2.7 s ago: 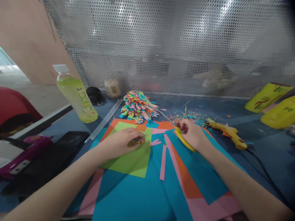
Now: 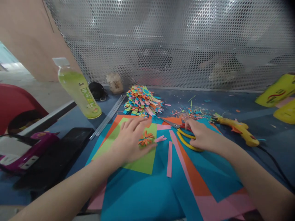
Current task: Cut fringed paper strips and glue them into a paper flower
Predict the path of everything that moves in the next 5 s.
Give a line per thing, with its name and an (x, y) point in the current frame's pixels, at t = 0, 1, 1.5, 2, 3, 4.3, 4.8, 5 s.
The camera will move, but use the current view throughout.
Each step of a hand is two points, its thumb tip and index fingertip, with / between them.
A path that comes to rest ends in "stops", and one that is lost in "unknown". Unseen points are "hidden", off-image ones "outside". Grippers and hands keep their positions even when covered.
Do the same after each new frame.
scissors with yellow and red handles: (180, 129) (182, 126) (174, 141) (179, 129) (180, 136) (180, 141) stops
pink paper strip: (170, 159) (151, 131) (171, 157) (171, 143) (144, 121) (150, 130) stops
left hand: (156, 146)/(152, 125) (149, 126)/(149, 125) (166, 136)/(162, 136) (173, 153)/(168, 136) (146, 124)/(146, 130) (152, 130)/(148, 141) stops
right hand: (194, 139)/(186, 132) (178, 130)/(187, 120) (169, 150)/(177, 132) (172, 139)/(182, 124) (175, 142)/(177, 121) (176, 149)/(174, 126) stops

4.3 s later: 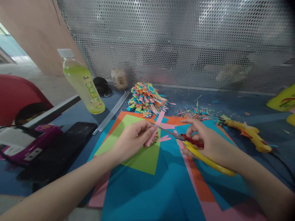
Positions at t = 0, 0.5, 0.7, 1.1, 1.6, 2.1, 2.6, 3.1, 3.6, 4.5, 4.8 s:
scissors with yellow and red handles: (186, 142) (187, 142) (187, 142) (187, 139) (192, 127) (186, 143) stops
pink paper strip: (155, 128) (155, 129) (155, 130) (153, 137) (153, 128) (150, 122) (151, 123) stops
left hand: (158, 128)/(153, 140) (158, 128)/(153, 139) (158, 129)/(153, 140) (157, 128)/(154, 138) (154, 125)/(152, 128) (151, 122)/(147, 122) (152, 123)/(147, 123) stops
right hand: (182, 149)/(181, 125) (181, 148)/(180, 127) (181, 149)/(180, 127) (181, 146)/(182, 123) (186, 131)/(190, 116) (180, 148)/(178, 130) (180, 150)/(177, 129) (181, 153)/(179, 127) (181, 150)/(178, 127) (181, 149)/(179, 128) (180, 150)/(177, 129)

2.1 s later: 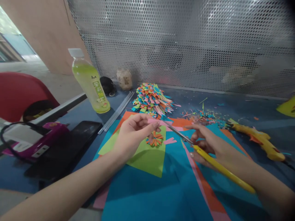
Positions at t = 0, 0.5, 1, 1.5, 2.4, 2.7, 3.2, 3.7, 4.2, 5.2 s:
scissors with yellow and red handles: (195, 146) (196, 148) (195, 148) (195, 148) (195, 148) (195, 148) (195, 148) (195, 149) (196, 148) (199, 151)
right hand: (188, 151)/(185, 132) (188, 154)/(185, 131) (189, 156)/(186, 129) (189, 153)/(185, 129) (189, 153)/(186, 131) (188, 154)/(185, 132) (189, 153)/(186, 129) (189, 154)/(186, 130) (188, 153)/(186, 131) (193, 158)/(188, 131)

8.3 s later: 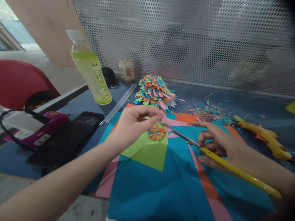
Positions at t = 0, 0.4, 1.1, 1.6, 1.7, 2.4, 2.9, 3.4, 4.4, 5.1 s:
scissors with yellow and red handles: (202, 149) (203, 149) (206, 145) (212, 130) (214, 131) (238, 108) (231, 110) (211, 125) (214, 126) (214, 126)
multicolored paper flower: (157, 133) (157, 133) (157, 133) (157, 133) (157, 133) (157, 133) (157, 133) (157, 133) (159, 134) (157, 115)
pink paper strip: (166, 123) (166, 123) (162, 115) (177, 132) (180, 134) (169, 126) (168, 124) (166, 120) (183, 137) (188, 135)
left hand: (163, 117)/(163, 117) (164, 117)/(164, 117) (159, 111)/(158, 112) (176, 128)/(172, 131) (178, 129)/(174, 133) (169, 122)/(166, 126) (165, 120)/(164, 122) (163, 118)/(163, 121) (168, 148)/(172, 128) (156, 111)/(156, 112)
right hand: (197, 157)/(192, 127) (196, 157)/(193, 127) (197, 152)/(194, 126) (187, 141)/(198, 123) (187, 141)/(197, 122) (220, 111)/(231, 99) (223, 112)/(226, 103) (199, 128)/(202, 118) (185, 140)/(185, 144) (191, 132)/(190, 143)

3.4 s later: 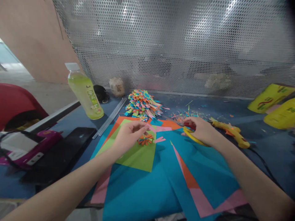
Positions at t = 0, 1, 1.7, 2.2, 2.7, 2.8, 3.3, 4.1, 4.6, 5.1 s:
multicolored paper flower: (146, 139) (147, 141) (145, 125) (159, 136) stops
pink paper strip: (152, 128) (167, 141) (170, 139) (166, 149) (167, 147) (169, 147) (169, 145) (168, 146) stops
left hand: (149, 127)/(150, 129) (155, 152)/(158, 134) (142, 121)/(143, 122) (156, 135)/(155, 133) (158, 138)/(152, 132) (159, 142)/(156, 135) (159, 142)/(158, 139) (157, 138)/(156, 128) (153, 134)/(155, 128) (157, 135)/(158, 127)
right hand: (182, 133)/(183, 124) (170, 143)/(170, 147) (171, 136)/(172, 145) (163, 146)/(163, 149) (165, 144)/(167, 149) (165, 143)/(168, 148) (167, 141)/(164, 141) (166, 144)/(164, 146) stops

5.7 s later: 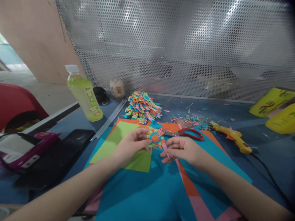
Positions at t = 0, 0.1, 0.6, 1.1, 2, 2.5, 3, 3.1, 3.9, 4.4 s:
pink paper strip: (166, 150) (166, 150) (172, 139) (171, 140) (170, 147) (169, 151) (168, 150) stops
left hand: (156, 142)/(153, 133) (156, 139)/(152, 136) (160, 147)/(158, 140) (156, 143)/(153, 140) (157, 144)/(153, 141) (155, 144)/(152, 141) (154, 142)/(151, 140) (154, 142)/(151, 141) (155, 142)/(154, 136) (154, 141)/(151, 137)
right hand: (164, 150)/(163, 149) (164, 150)/(163, 148) (170, 140)/(169, 138) (169, 139)/(169, 139) (167, 143)/(165, 143) (164, 148)/(164, 146) (163, 148)/(164, 149) stops

